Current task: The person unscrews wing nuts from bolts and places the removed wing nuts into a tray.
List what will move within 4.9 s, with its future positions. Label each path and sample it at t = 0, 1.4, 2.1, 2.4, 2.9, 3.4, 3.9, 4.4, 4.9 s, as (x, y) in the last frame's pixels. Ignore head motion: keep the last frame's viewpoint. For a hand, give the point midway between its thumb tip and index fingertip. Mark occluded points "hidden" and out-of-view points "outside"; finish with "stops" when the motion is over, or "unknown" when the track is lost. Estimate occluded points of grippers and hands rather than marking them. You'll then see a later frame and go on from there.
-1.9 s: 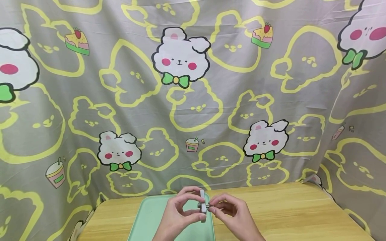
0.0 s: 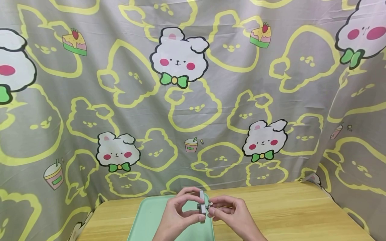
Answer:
right hand: (210, 206) (207, 215) (211, 202) (211, 204) (210, 206) (209, 209) (209, 216) (210, 204) (210, 204)

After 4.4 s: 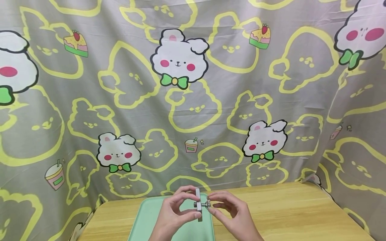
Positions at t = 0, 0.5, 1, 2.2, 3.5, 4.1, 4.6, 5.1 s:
right hand: (210, 205) (210, 204) (210, 206) (209, 215) (210, 206) (210, 207) (209, 212) (208, 217)

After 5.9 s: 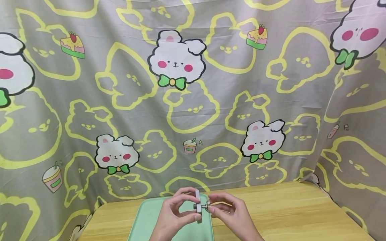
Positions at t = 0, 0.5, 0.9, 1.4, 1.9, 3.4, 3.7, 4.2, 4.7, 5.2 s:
right hand: (210, 203) (209, 207) (209, 206) (208, 209) (207, 216) (208, 206) (208, 207) (207, 212) (208, 217) (211, 203)

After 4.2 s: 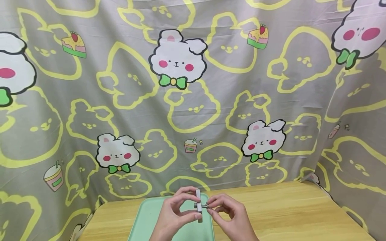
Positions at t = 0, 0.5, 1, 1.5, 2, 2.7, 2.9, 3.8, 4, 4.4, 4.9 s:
right hand: (208, 211) (209, 216) (212, 202) (211, 203) (210, 206) (208, 211) (208, 215) (212, 205) (213, 200) (211, 201) (209, 208)

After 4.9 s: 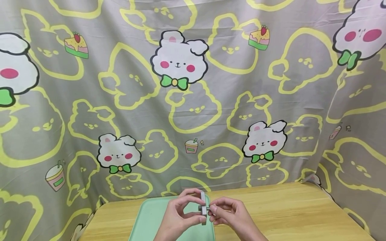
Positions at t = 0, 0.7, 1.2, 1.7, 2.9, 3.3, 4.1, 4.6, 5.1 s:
right hand: (210, 209) (209, 210) (209, 216) (210, 209) (212, 210) (212, 209) (210, 213) (210, 213) (214, 200)

